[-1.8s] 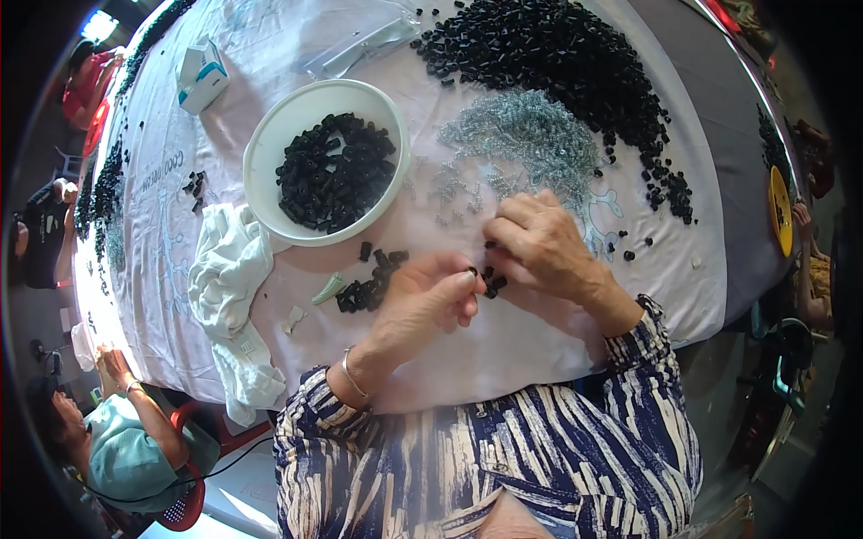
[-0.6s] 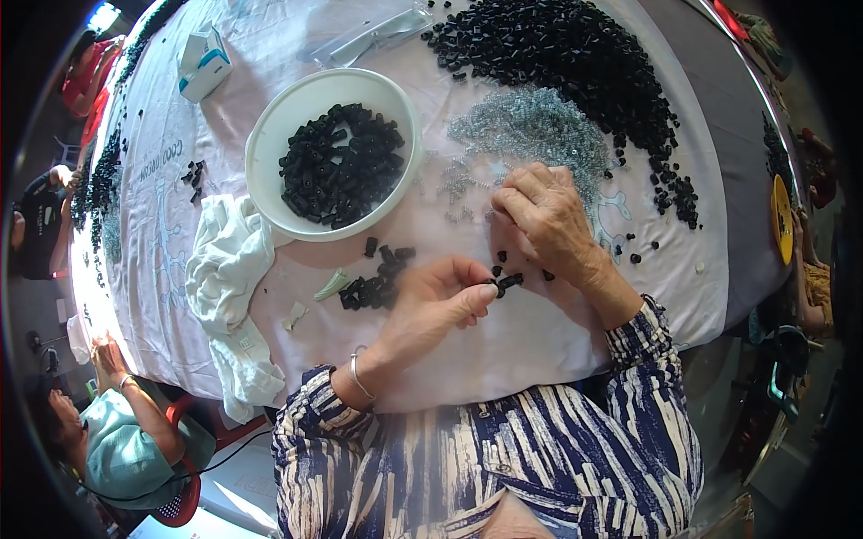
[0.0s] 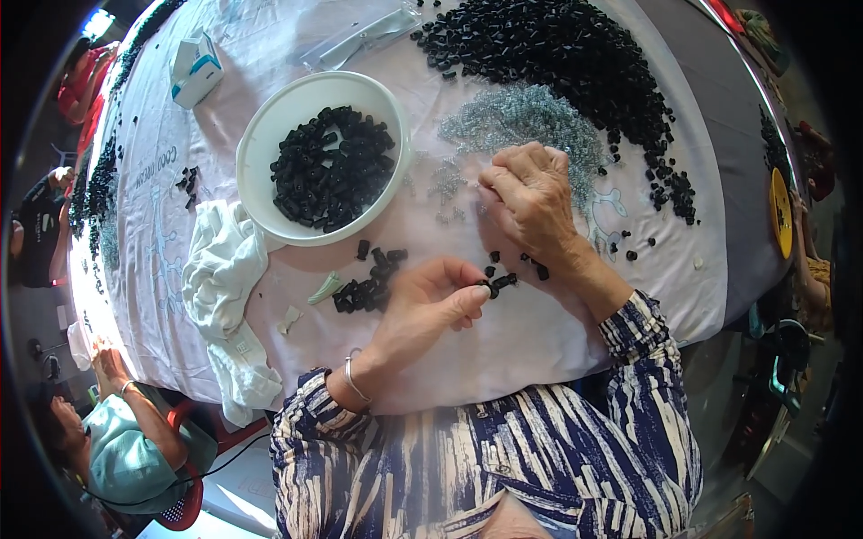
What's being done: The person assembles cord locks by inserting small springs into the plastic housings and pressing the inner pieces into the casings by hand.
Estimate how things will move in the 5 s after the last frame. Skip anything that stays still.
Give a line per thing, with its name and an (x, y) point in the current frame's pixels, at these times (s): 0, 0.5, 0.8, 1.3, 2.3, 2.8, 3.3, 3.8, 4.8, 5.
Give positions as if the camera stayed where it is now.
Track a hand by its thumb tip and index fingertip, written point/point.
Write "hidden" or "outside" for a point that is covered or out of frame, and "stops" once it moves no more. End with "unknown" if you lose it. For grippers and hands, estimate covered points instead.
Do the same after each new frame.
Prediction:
black cord lock housing: (484, 284) (478, 279) (474, 275) (465, 269) (481, 281) (480, 280) (480, 281) (484, 281) (487, 284) (490, 286)
black cord lock plunger: hidden hidden hidden (493, 257) (488, 277) (487, 276) (487, 278) (490, 281) (499, 282) (500, 284)
left hand: (481, 292)/(479, 284) (477, 292)/(475, 272) (476, 292)/(473, 273) (458, 276)/(464, 264) (476, 291)/(481, 275) (475, 293)/(480, 273) (476, 292)/(482, 274) (478, 292)/(482, 275) stops
right hand: (485, 191)/(482, 178) (496, 282)/(492, 269) (495, 288)/(485, 274) (507, 263)/(504, 249) (496, 288)/(500, 275) (499, 286)/(497, 277) (496, 291)/(497, 277) (496, 293)/(499, 277) (511, 287)/(509, 273) (512, 295)/(504, 284)

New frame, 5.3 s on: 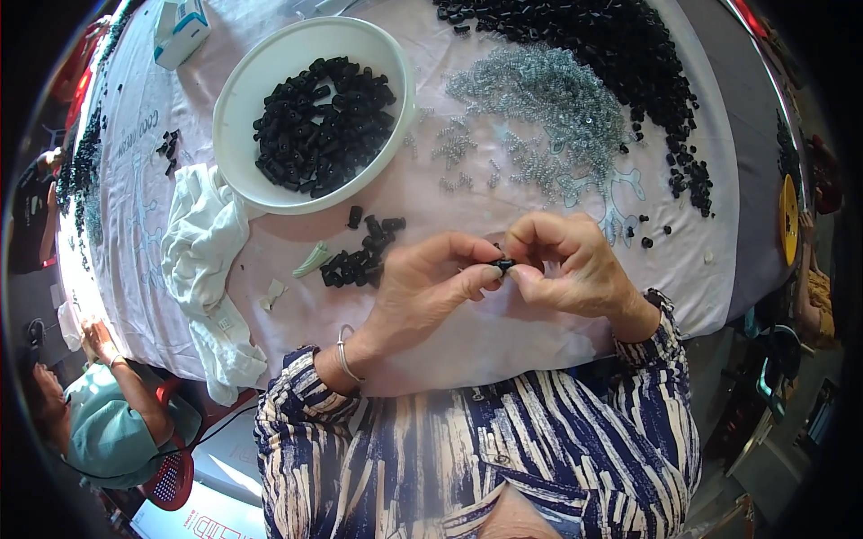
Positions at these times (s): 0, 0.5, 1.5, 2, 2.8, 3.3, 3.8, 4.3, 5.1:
black cord lock housing: (499, 265) (495, 262) (484, 252) (488, 249) (486, 248) (484, 250) (485, 253) (484, 258) hidden
left hand: (490, 277)/(494, 255) (489, 275)/(492, 254) (477, 258)/(465, 234) (470, 246)/(449, 219) (470, 247)/(447, 221) (464, 242)/(467, 226) (476, 252)/(494, 256) (469, 253)/(492, 255) (433, 260)/(433, 255)
right hand: (521, 274)/(518, 263) (515, 270)/(511, 256) (498, 260)/(499, 244) (483, 257)/(489, 226) (489, 253)/(489, 222) (487, 255)/(498, 225) (483, 263)/(497, 227) (480, 265)/(489, 234) (567, 170)/(566, 156)

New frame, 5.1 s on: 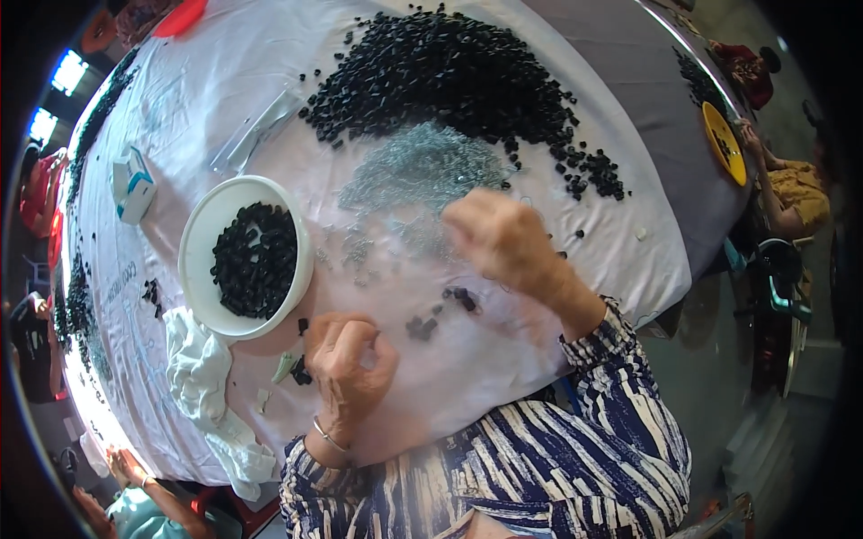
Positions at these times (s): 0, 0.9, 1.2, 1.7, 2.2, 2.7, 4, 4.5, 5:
black cord lock housing: hidden (459, 294) (450, 293) (427, 309) (400, 326) (406, 319) (417, 333) (388, 312) (406, 319)
small metal spring: hidden hidden hidden hidden hidden hidden hidden (389, 310) (407, 318)
left hand: (374, 345)/(370, 341) (373, 341)/(371, 324) (416, 348)/(417, 337) (420, 349)/(409, 329) (402, 333)/(399, 325) (396, 325)/(400, 319) (408, 335)/(412, 324) (379, 318)/(387, 309) (397, 326)/(403, 316)
right hand: (461, 229)/(455, 218) (469, 290)/(468, 282) (459, 294)/(451, 281) (426, 328)/(428, 314) (421, 334)/(405, 324) (407, 248)/(400, 237) (424, 327)/(400, 319) (439, 319)/(428, 308) (433, 316)/(425, 303)

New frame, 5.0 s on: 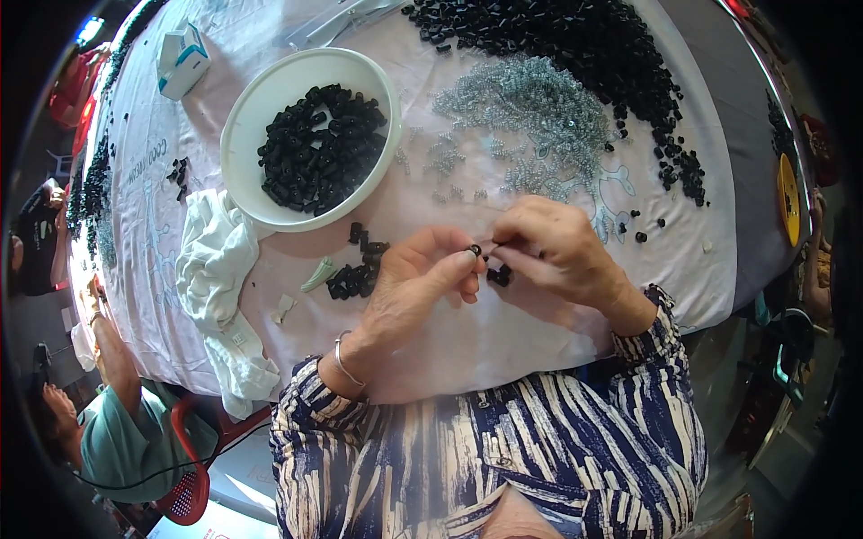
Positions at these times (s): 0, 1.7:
left hand: (464, 255)/(470, 247) (478, 266)/(481, 250)

